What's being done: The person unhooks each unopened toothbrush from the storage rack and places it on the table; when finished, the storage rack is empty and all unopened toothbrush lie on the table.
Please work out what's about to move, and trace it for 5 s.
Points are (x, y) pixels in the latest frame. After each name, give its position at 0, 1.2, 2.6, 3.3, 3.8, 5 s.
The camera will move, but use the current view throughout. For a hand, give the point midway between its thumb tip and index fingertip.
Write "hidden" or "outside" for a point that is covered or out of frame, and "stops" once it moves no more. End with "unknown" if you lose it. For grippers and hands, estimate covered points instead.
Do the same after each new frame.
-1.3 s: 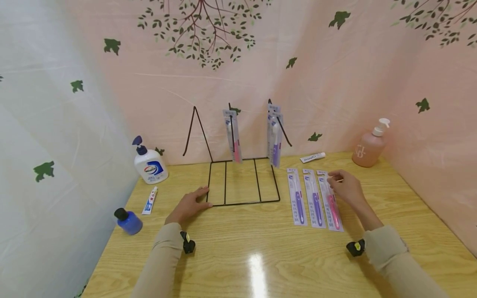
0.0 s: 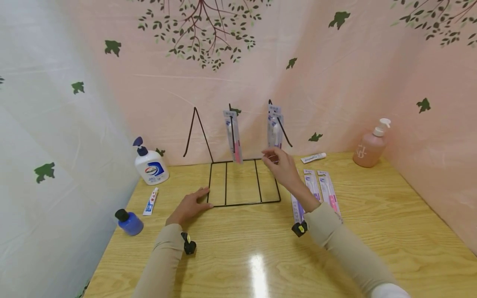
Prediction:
pink toothbrush in blister pack: (234, 138) (233, 137) (238, 151) (240, 159) (240, 166) (242, 181)
right hand: (263, 155) (238, 137) (242, 145) (243, 153) (244, 161) (247, 175)

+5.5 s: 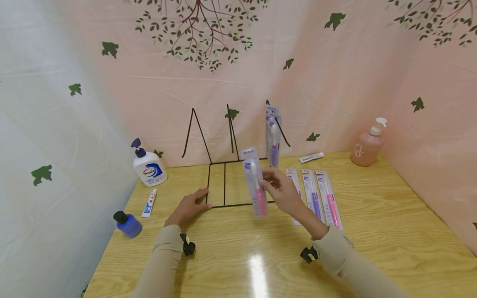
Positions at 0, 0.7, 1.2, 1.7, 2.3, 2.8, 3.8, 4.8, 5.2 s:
pink toothbrush in blister pack: (256, 182) (290, 183) (320, 182) (344, 188) (348, 201) (347, 204) (348, 198) stops
right hand: (260, 177) (297, 175) (326, 174) (349, 175) (351, 187) (348, 190) (331, 170) (284, 143) (279, 136)

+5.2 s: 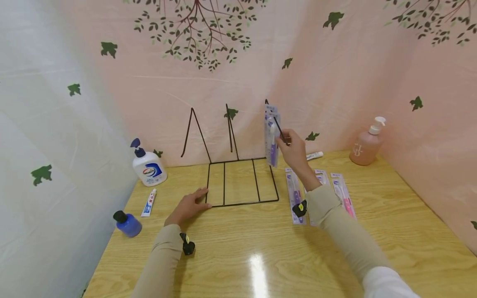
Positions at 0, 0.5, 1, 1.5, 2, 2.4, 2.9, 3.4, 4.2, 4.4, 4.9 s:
purple toothbrush in blister pack: (273, 140) (274, 146) (275, 151) (278, 156) (281, 161) (283, 165) (286, 170) (290, 175) (300, 176) (307, 176) (324, 180)
right hand: (277, 136) (279, 137) (282, 141) (285, 145) (287, 150) (289, 155) (292, 159) (295, 164) (305, 166) (310, 166) (328, 168)

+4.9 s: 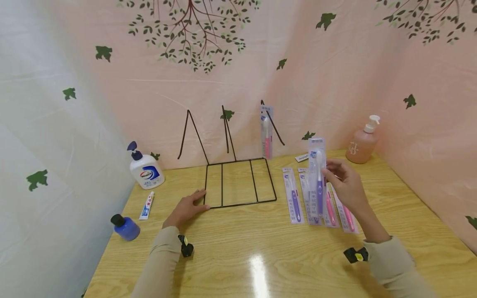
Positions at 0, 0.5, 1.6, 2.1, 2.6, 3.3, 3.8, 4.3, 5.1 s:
purple toothbrush in blister pack: (317, 178) (330, 180) (362, 202) (360, 204) (358, 205) (349, 199) stops
right hand: (324, 167) (342, 168) (366, 188) (364, 191) (365, 192) (343, 164) (311, 149) (287, 136) (271, 128)

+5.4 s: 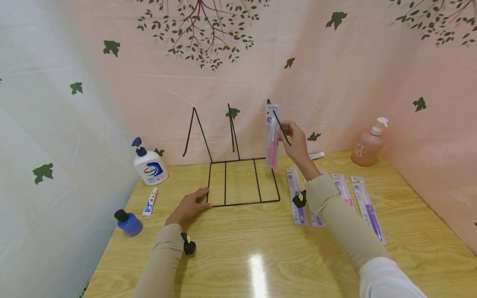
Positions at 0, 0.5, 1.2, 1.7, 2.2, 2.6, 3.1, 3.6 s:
pink toothbrush in blister pack: (273, 137) (275, 143) (280, 151) (282, 158) (286, 165) (289, 171) (293, 176) (305, 176)
right hand: (279, 127) (281, 131) (286, 139) (289, 145) (293, 153) (296, 158) (299, 164) (313, 164)

